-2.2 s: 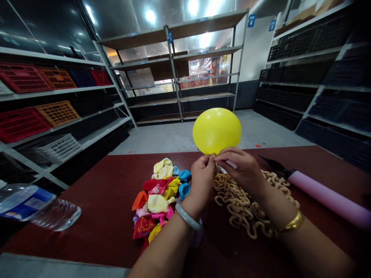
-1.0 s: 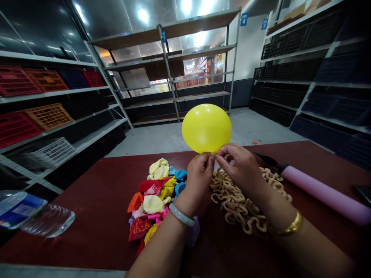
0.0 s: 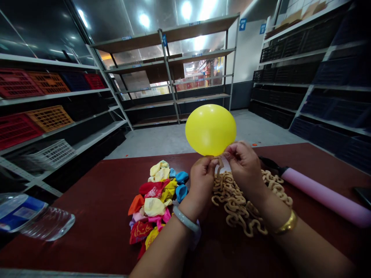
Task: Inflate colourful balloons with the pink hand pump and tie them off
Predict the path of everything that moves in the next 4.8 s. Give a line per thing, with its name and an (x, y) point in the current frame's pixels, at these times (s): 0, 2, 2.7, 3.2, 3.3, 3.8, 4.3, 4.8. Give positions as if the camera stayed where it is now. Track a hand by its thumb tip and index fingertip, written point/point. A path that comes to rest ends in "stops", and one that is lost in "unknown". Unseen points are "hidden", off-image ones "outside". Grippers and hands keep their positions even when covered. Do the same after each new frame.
yellow balloon: (210, 130) (195, 150) (195, 150) hidden hidden hidden hidden hidden
blue balloon: (181, 192) hidden (212, 158) (216, 166) (214, 162) (175, 151) (173, 152) (184, 153)
pink hand pump: (320, 193) (320, 193) (320, 193) (320, 193) (307, 187) (254, 149) (223, 166) (226, 166)
left hand: (216, 160)/(219, 163) (226, 169)/(226, 179) (218, 160)/(223, 161) (222, 164)/(224, 172) (212, 156)/(217, 161) (174, 147)/(177, 147) (178, 146)/(181, 149) (193, 148)/(196, 152)

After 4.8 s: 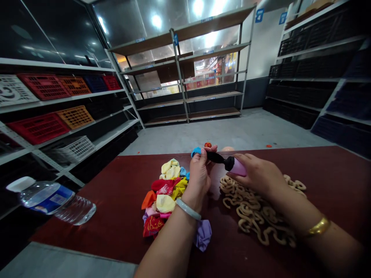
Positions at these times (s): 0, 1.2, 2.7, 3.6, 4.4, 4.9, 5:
blue balloon: (197, 152) (196, 153) (157, 158) (142, 156) (152, 156) (162, 159) (171, 160)
pink hand pump: (240, 167) (242, 166) hidden (246, 169) (238, 176) (245, 175) (241, 178)
left hand: (205, 147)/(208, 151) (211, 149)/(208, 146) (175, 145)/(179, 159) (166, 143)/(169, 158) (178, 145)/(183, 161) (188, 149)/(192, 164) (195, 151)/(201, 167)

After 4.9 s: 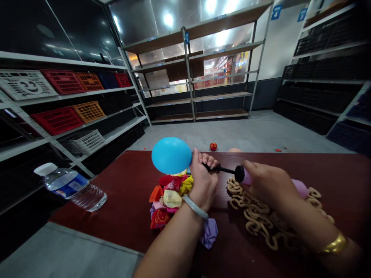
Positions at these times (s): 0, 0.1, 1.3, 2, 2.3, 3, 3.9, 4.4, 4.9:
blue balloon: (172, 155) (180, 157) (181, 155) (164, 154) (178, 155) (163, 154) (145, 155) (168, 152) (153, 156)
pink hand pump: (254, 178) (249, 180) (247, 179) (254, 176) (247, 179) (256, 174) (254, 175) (246, 178) (256, 174)
left hand: (197, 147)/(201, 162) (205, 150)/(210, 166) (207, 150)/(215, 167) (192, 145)/(199, 161) (208, 150)/(216, 167) (194, 145)/(200, 162) (183, 143)/(189, 159) (201, 147)/(206, 164) (188, 146)/(193, 160)
right hand: (244, 178)/(244, 169) (240, 180)/(242, 172) (236, 181)/(238, 169) (243, 178)/(245, 166) (236, 181)/(239, 171) (246, 178)/(246, 165) (243, 178)/(244, 166) (236, 182)/(236, 170) (245, 177)/(245, 163)

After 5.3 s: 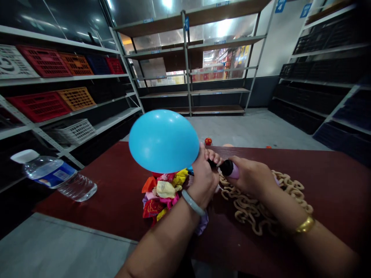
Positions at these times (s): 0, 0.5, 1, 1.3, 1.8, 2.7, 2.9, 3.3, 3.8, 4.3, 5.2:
blue balloon: (164, 141) (133, 148) (167, 144) (137, 137) (161, 147) (142, 144) (157, 143) (168, 145) (129, 138) (156, 144) (139, 145)
pink hand pump: (238, 170) (248, 166) (239, 171) (246, 166) (245, 169) (257, 165) (246, 169) (241, 172) (249, 165) (244, 168) (251, 166)
left hand: (201, 141)/(205, 157) (177, 135)/(180, 148) (204, 143)/(209, 159) (179, 133)/(182, 148) (199, 142)/(202, 156) (184, 135)/(187, 150) (198, 141)/(201, 155) (207, 146)/(211, 160) (176, 133)/(178, 147) (198, 141)/(202, 155) (184, 137)/(186, 150)
right hand: (228, 173)/(229, 162) (241, 169)/(239, 155) (229, 173)/(232, 165) (238, 170)/(236, 158) (237, 171)/(236, 160) (246, 169)/(243, 155) (235, 172)/(238, 162) (228, 174)/(232, 164) (238, 168)/(237, 158) (234, 171)/(234, 159) (243, 168)/(240, 154)

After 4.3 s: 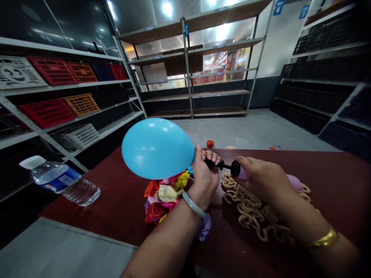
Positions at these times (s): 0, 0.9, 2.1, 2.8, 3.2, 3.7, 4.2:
blue balloon: (158, 148) (142, 150) (148, 146) (168, 140) (167, 133) (202, 119) (253, 119)
pink hand pump: (247, 171) (254, 169) (250, 171) (242, 175) (310, 169) (363, 203) (363, 203)
left hand: (200, 144)/(204, 158) (185, 140)/(188, 154) (193, 141)/(197, 155) (203, 146)/(207, 159) (203, 141)/(207, 147) (232, 153)/(226, 167) (248, 168)/(244, 176)
right hand: (237, 174)/(237, 161) (246, 171)/(242, 157) (238, 174)/(238, 159) (229, 179)/(226, 163) (294, 170)/(299, 163) (254, 163)/(249, 156) (243, 156)/(238, 157)

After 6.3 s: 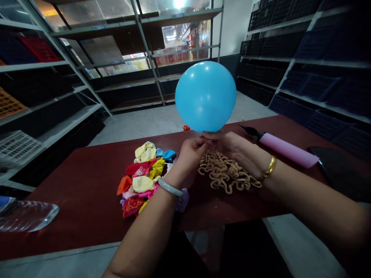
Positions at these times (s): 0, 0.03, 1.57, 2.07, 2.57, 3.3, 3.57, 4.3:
blue balloon: (205, 97) (206, 95) (185, 96) (183, 93) (176, 91) (192, 106) (187, 100) (187, 105)
tan elastic band: (205, 137) (206, 137) (193, 132) (184, 129) (188, 132) (185, 132) (192, 136) (197, 136)
left hand: (214, 143)/(213, 148) (211, 141)/(211, 147) (195, 132)/(196, 134) (194, 135)/(190, 138) (191, 130)/(187, 137) (184, 128)/(186, 139) (193, 131)/(196, 139) (198, 135)/(202, 139)

